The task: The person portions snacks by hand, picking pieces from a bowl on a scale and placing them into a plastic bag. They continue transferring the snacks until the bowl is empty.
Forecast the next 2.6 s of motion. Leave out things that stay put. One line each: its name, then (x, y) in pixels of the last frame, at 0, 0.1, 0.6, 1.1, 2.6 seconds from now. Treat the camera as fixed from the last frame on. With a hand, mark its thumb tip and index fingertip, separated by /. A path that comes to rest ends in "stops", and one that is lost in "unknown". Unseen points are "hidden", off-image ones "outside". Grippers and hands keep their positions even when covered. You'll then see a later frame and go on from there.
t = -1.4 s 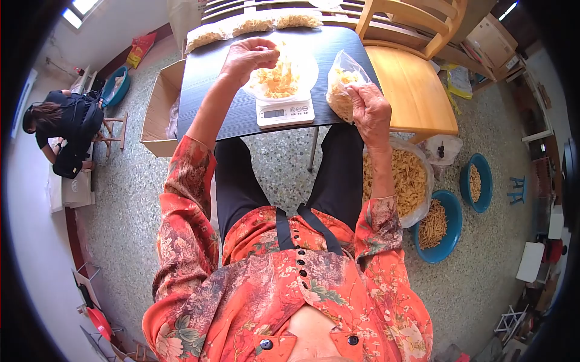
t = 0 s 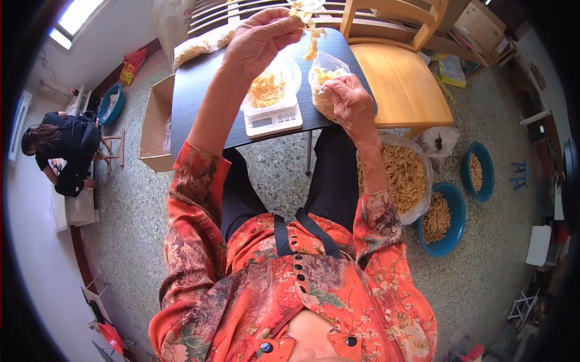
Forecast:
clear plastic bag of snacks: (325, 85) (326, 85) (331, 99) (343, 98) (336, 94)
handful of yellow snack pieces: (306, 20) (324, 38) (338, 80) hidden hidden
left hand: (288, 21)/(291, 14) (308, 31)/(312, 26) (329, 74)/(334, 71) (345, 90)/(351, 83) (274, 80)/(270, 71)
right hand: (327, 90)/(327, 84) (327, 90)/(328, 85) (337, 94)/(338, 90) (346, 101)/(346, 96) (345, 100)/(347, 98)

